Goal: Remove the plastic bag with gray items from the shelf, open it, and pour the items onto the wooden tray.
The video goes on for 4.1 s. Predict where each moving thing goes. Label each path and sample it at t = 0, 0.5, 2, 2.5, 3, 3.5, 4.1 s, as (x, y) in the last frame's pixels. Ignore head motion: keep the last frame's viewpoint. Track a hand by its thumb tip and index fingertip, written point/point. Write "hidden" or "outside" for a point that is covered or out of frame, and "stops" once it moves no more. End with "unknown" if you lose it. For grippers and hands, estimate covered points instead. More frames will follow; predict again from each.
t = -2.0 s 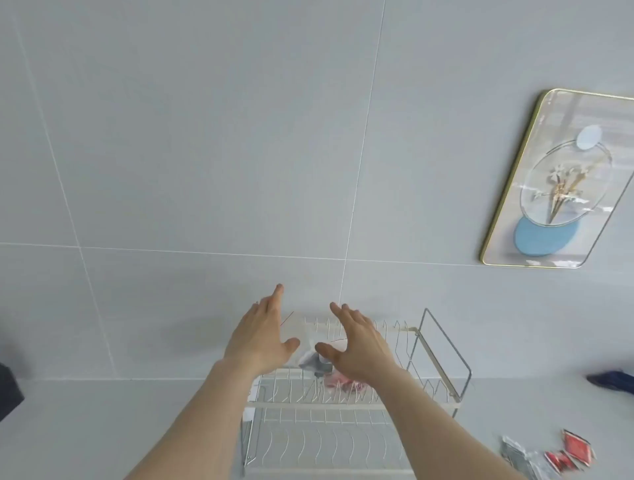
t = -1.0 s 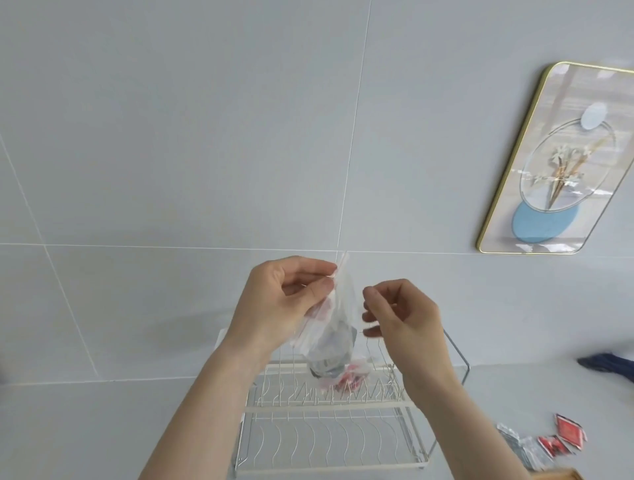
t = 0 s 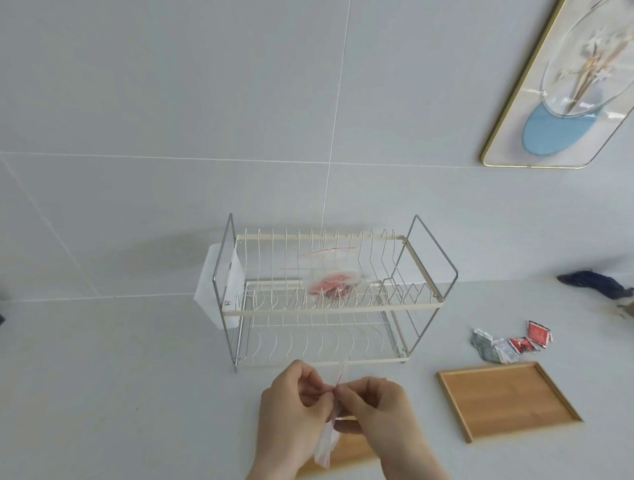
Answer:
clear zip bag (gray packets' bag): (329, 428) (329, 416) (353, 386) (353, 401) (353, 402) (364, 396) (365, 376)
large bunch of gray and white packets: (331, 406) (332, 410) (383, 385) (361, 405) (348, 411) (344, 420) (330, 417)
left hand: (327, 402)/(320, 395) (288, 393)/(297, 381) (338, 409)/(315, 331) (318, 386)/(325, 386) (318, 390)/(325, 391) (334, 388)/(341, 392) (345, 391)/(307, 352)
right hand: (339, 393)/(336, 403) (371, 392)/(376, 401) (385, 391)/(382, 384) (387, 408)/(389, 396) (397, 392)/(396, 392) (414, 380)/(414, 379) (418, 360)/(416, 363)

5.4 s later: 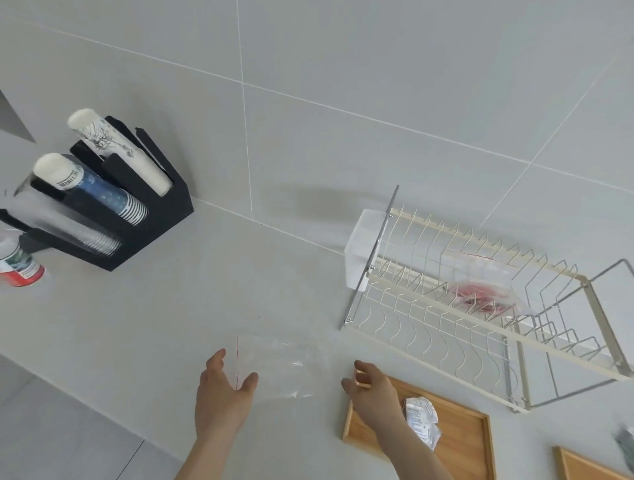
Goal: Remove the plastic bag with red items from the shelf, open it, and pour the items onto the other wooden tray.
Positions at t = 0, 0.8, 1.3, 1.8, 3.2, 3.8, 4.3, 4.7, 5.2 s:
clear zip bag (red packets' bag): (481, 285) (481, 285) (484, 280) (551, 259) (505, 422) outside outside outside outside
large bunch of red packets: (481, 298) (481, 298) (485, 300) (544, 270) hidden hidden hidden hidden hidden
left hand: (253, 376)/(224, 353) (512, 297)/(514, 287) (488, 284)/(475, 278) (510, 246)/(511, 251) (525, 427)/(506, 408) outside outside outside outside
right hand: (345, 382)/(354, 365) (560, 307)/(563, 302) (511, 278)/(517, 283) (573, 284)/(598, 259) (543, 441)/(550, 437) outside outside outside outside

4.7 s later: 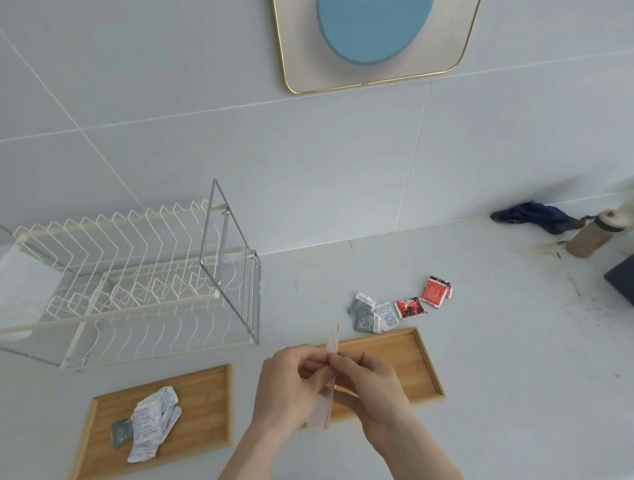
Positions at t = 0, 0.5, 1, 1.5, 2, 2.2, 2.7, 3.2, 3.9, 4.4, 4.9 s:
clear zip bag (red packets' bag): (326, 388) (347, 371) (353, 363) (352, 363) (357, 351) (370, 339) (388, 311) (369, 313) (384, 353) (392, 342) (409, 332)
large bunch of red packets: hidden hidden hidden hidden (352, 343) (368, 338) (389, 361) (392, 339) (406, 353) (369, 377) (375, 378)
left hand: (328, 373)/(341, 365) (353, 353)/(361, 344) (368, 359)/(362, 339) (356, 356)/(356, 341) (316, 329)/(324, 320) (307, 343)/(331, 295) (393, 352)/(386, 335) (363, 332)/(341, 321) (351, 346)/(356, 348) (358, 341)/(361, 346) (370, 332)/(374, 334)
right hand: (331, 362)/(328, 366) (354, 346)/(350, 347) (359, 349)/(350, 343) (359, 349)/(359, 341) (393, 329)/(382, 319) (401, 319)/(397, 314) (476, 273)/(435, 271) (398, 348)/(393, 331) (413, 349)/(409, 333) (427, 341)/(423, 338) (441, 315)/(441, 315)

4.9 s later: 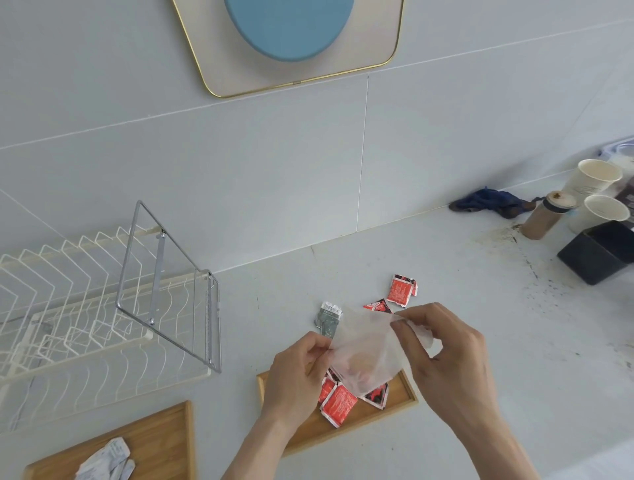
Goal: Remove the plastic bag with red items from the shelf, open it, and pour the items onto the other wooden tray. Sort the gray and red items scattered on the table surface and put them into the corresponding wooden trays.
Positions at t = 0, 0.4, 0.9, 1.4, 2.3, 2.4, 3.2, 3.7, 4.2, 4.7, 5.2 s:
clear zip bag (red packets' bag): (369, 348) (373, 331) (310, 361) (194, 424) outside outside outside stops
small stack of gray packets: (328, 319) (328, 319) (328, 319) (328, 319) (328, 319) (328, 319) (328, 319) (328, 319) (328, 319) (335, 325) (305, 333)
left hand: (331, 349)/(336, 351) (325, 342)/(307, 324) (259, 387)/(257, 379) (122, 475)/(116, 454) outside outside outside (193, 424)/(183, 371) (320, 345)/(307, 312) (341, 331)/(333, 290) (310, 337)/(301, 313)
right hand: (398, 326)/(398, 328) (435, 309)/(423, 314) (346, 370)/(341, 372) (216, 415)/(218, 419) outside outside outside/(107, 440) (272, 429)/(289, 386) (356, 336)/(355, 320) (351, 328)/(346, 304) (343, 326)/(344, 320)

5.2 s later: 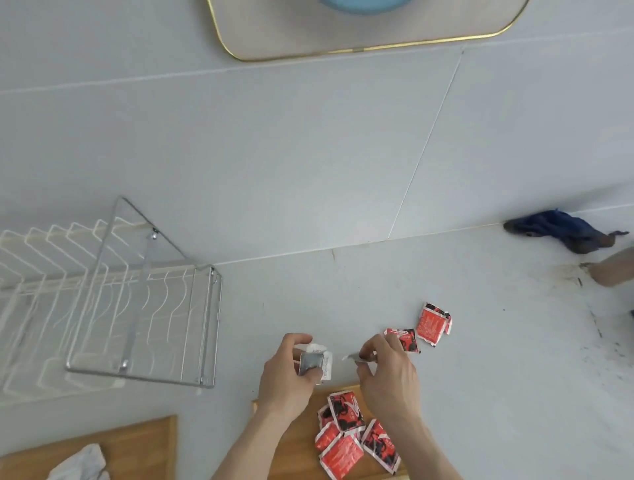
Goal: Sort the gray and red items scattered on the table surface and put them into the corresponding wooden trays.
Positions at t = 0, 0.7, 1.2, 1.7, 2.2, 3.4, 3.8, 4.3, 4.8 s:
small stack of gray packets: (314, 362) outside outside stops
gray and white packet: (358, 358) (148, 478) (129, 477) stops
red and black packet: (403, 339) (403, 339) (403, 339) (403, 339) (403, 339) (367, 363) (325, 417) (334, 409) (334, 409)
small stack of red packets: (433, 325) (433, 325) (433, 325) (433, 325) (433, 325) (416, 361) (375, 409) stops
left hand: (321, 372)/(313, 341) outside outside (205, 476)/(207, 442) (391, 406)/(388, 378) (376, 367)/(374, 356) (319, 432)/(309, 408) (286, 438)/(264, 391) outside/(117, 434)
right hand: (360, 364)/(363, 358) outside outside outside/(288, 477) (466, 403)/(464, 397) (424, 361)/(424, 354) (399, 412)/(402, 397) (362, 417)/(380, 375) (215, 475)/(254, 410)

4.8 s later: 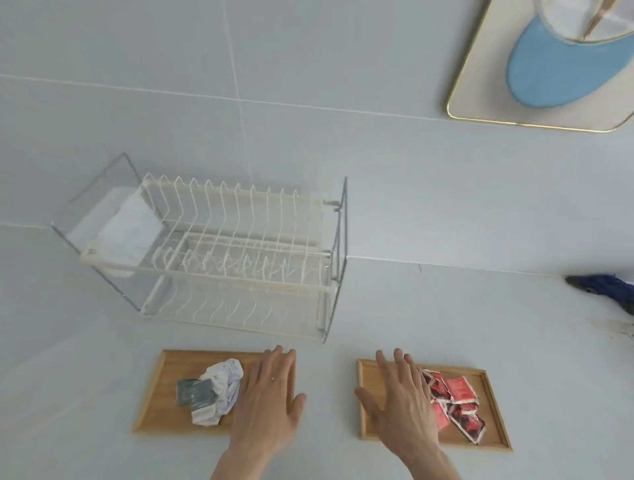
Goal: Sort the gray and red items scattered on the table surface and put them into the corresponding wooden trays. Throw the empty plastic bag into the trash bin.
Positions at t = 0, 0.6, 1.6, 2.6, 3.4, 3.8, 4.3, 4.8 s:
clear zip bag (gray packets' bag): (54, 386) (54, 386) (54, 384) (184, 349) outside outside outside outside
clear zip bag (red packets' bag): (57, 372) (57, 372) (59, 371) (186, 344) outside outside outside outside
left hand: (304, 386)/(292, 342) (42, 381)/(25, 366) (1, 375)/outside (129, 365)/(125, 373) outside/(493, 465) outside outside outside
right hand: (359, 390)/(379, 359) (124, 381)/(140, 359) (85, 357)/(137, 332) (213, 368)/(212, 372) outside outside outside outside

